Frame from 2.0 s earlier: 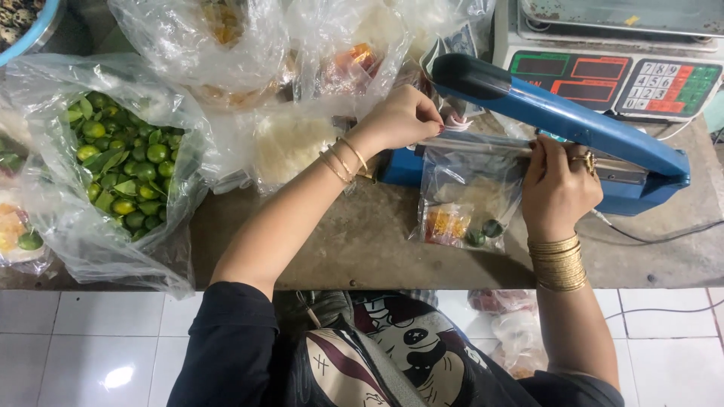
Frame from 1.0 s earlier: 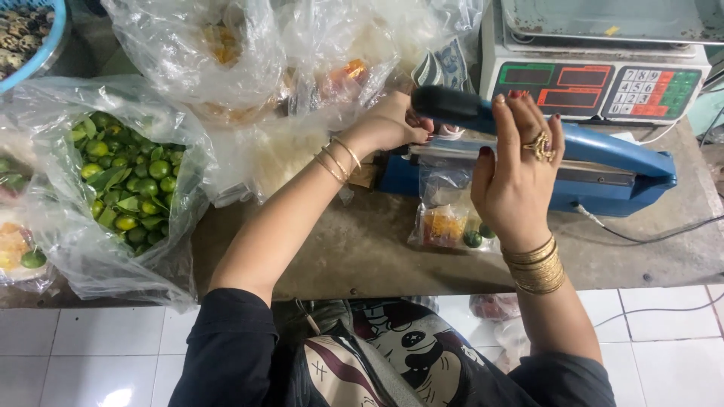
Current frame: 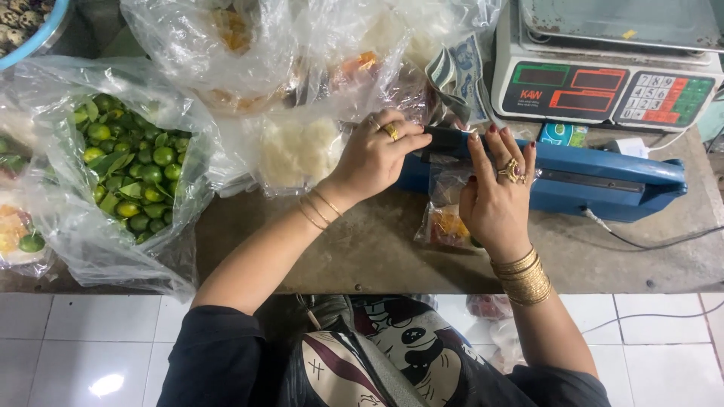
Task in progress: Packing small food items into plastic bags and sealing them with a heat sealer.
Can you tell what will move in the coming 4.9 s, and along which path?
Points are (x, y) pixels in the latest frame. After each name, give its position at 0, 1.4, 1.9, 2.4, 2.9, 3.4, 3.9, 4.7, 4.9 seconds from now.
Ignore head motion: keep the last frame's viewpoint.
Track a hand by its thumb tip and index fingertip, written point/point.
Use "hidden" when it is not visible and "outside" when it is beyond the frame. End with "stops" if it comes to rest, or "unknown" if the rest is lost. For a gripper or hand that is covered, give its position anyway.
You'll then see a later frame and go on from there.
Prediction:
blue heat sealer arm: (545, 158) (527, 148) (513, 139) stops
small clear plastic bag: hidden hidden hidden (242, 197) (212, 249) (248, 288) (287, 254) (252, 266) (247, 272)
left hand: (408, 136)/(428, 141) (371, 163)/(382, 144) (230, 194)/(226, 187) (227, 186)/(222, 192) (178, 296)/(175, 301) (203, 213)/(203, 207) (243, 191)/(241, 187) (221, 209)/(225, 211) (222, 208)/(228, 209)
right hand: (476, 178)/(472, 135) (470, 185)/(493, 138) (423, 299)/(432, 290) (409, 326)/(409, 314) (438, 356)/(429, 343) (279, 257)/(269, 184) (279, 190)/(274, 177) (291, 166)/(298, 129) (305, 173)/(308, 138)

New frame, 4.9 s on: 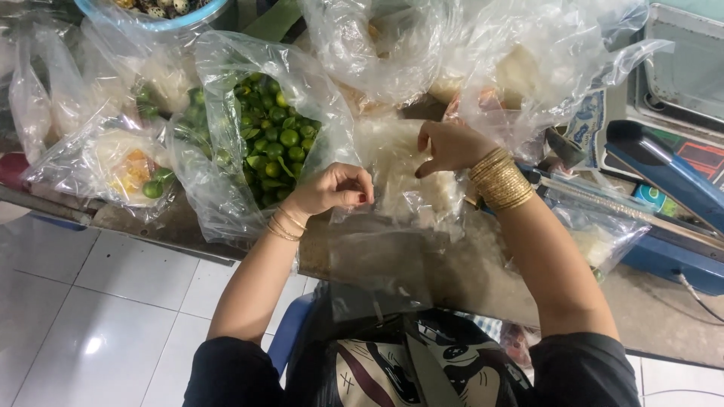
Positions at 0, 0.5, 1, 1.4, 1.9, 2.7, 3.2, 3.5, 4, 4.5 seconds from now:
small clear plastic bag: (379, 262) (372, 266) (362, 273) (384, 257) (424, 256) (408, 264) (424, 254) (422, 249) (426, 244) (420, 233)
clear packet of white rice paper: (409, 172) (430, 213) (427, 259) (454, 240) (486, 124) (459, 158) (445, 181) (436, 204) (431, 214) (422, 203)
left hand: (370, 198)/(373, 200) (375, 205)/(377, 205) (385, 233)/(387, 235) (381, 211)/(382, 213) (392, 227)/(398, 226) (370, 225)/(378, 221) (380, 241)/(388, 243) (381, 232)/(387, 232) (388, 233)/(393, 235) (367, 222)/(373, 215)
right hand: (416, 182)/(422, 151) (422, 223)/(437, 177) (415, 257)/(437, 228) (469, 243)/(470, 242) (477, 176)/(471, 192) (461, 196)/(449, 194) (471, 223)/(458, 197) (484, 216)/(501, 238) (489, 215)/(488, 200) (453, 219)/(497, 162)

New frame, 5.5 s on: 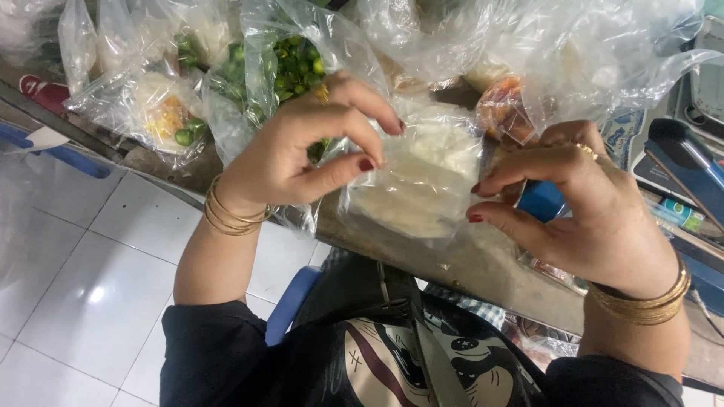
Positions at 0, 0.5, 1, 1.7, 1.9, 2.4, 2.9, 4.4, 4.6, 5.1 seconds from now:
small clear plastic bag: (409, 192) (379, 228) (370, 204) (361, 195) (363, 196) (366, 201) (364, 201) (368, 205) stops
clear packet of white rice paper: (407, 201) (373, 237) (371, 209) (361, 197) (363, 198) (366, 203) (364, 202) (368, 207) stops
left hand: (372, 159)/(378, 166) (353, 196)/(355, 199) (391, 145)/(395, 146) (384, 145)/(390, 144) (386, 149)/(391, 149) (387, 155)/(392, 156) stops
right hand: (471, 217)/(486, 185) (455, 211)/(448, 201) (358, 71)/(343, 71) (277, 15)/(254, 3) (306, 30)/(296, 45) (312, 48)/(323, 51) (314, 43)/(310, 51) (291, 27)/(301, 28) (291, 35)/(304, 37) (308, 47)/(285, 27)

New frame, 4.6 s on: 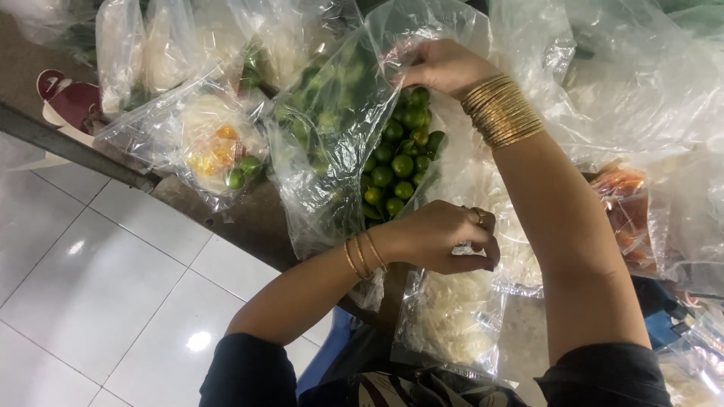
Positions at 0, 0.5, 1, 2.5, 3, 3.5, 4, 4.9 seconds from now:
right hand: (386, 80)/(396, 79) (404, 97)/(377, 64) (405, 83)/(405, 97) (388, 68)/(414, 67) (365, 100)/(369, 94) (367, 128)/(382, 113) (387, 104)/(385, 104) (424, 91)/(416, 93)

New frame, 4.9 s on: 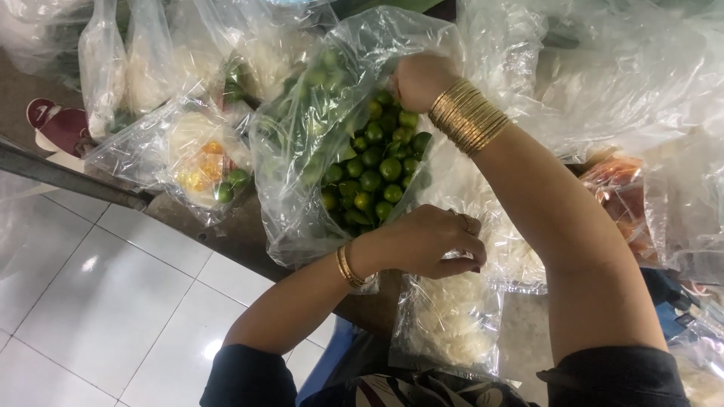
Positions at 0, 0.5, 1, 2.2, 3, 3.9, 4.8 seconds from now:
small clear plastic bag: (448, 322) (447, 320) (446, 320) (447, 322) (476, 346) outside outside
clear packet of white rice paper: (448, 326) (447, 324) (446, 323) (447, 326) (474, 357) outside outside
small green lime: hidden hidden hidden hidden (517, 169) outside outside
small dark green lime: hidden hidden hidden hidden (531, 197) outside outside
left hand: (474, 266)/(477, 266) (474, 267)/(477, 265) (474, 264)/(475, 265) (473, 265)/(474, 267) (485, 270)/(495, 269) outside (665, 398)/(668, 393)
right hand: (409, 91)/(401, 93) (382, 99)/(382, 94) (378, 104)/(382, 95) (365, 111)/(369, 111) (524, 178)/(494, 158) outside (578, 296)/(578, 281)

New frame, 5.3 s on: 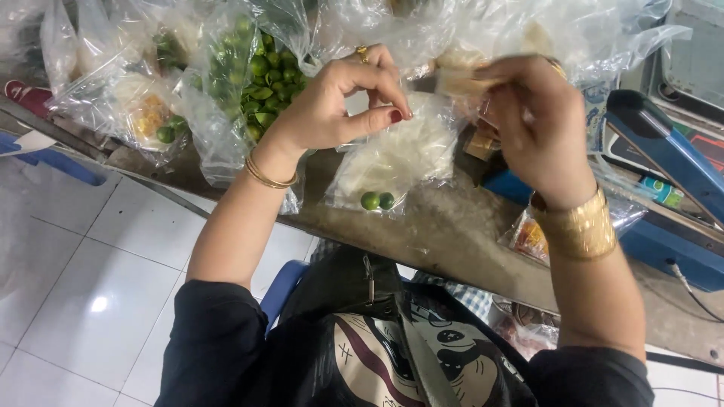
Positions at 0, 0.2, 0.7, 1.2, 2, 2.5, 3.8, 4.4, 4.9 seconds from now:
small clear plastic bag: (376, 167) (373, 171) (359, 164) (357, 166) (360, 166) (357, 166) (356, 174) stops
clear packet of white rice paper: (373, 173) (369, 174) (356, 169) (351, 169) (356, 168) (353, 168) (353, 175) stops
small green lime: (370, 201) (367, 201) (357, 198) stops
small dark green lime: (386, 201) (384, 200) (372, 196) stops
small brown sachet: (462, 81) (415, 139) (375, 183) (364, 183) (373, 177) (375, 174) (366, 181) (363, 178) hidden
orange and red seasoning sachet: hidden hidden hidden hidden hidden hidden (526, 64) (452, 62) (362, 154)
left hand: (397, 118)/(402, 116) (396, 124)/(401, 126) (370, 120)/(377, 123) (365, 129)/(372, 128) (368, 128)/(377, 129) (370, 125)/(380, 126) (364, 132)/(370, 131) stops
right hand: (502, 89)/(482, 84) (429, 117)/(415, 129) (489, 24)/(488, 35) (504, 91)/(516, 80) (502, 81)/(512, 70) (521, 73)/(519, 68) (559, 47)/(552, 59) (493, 47)/(491, 44) (376, 135)/(376, 140)

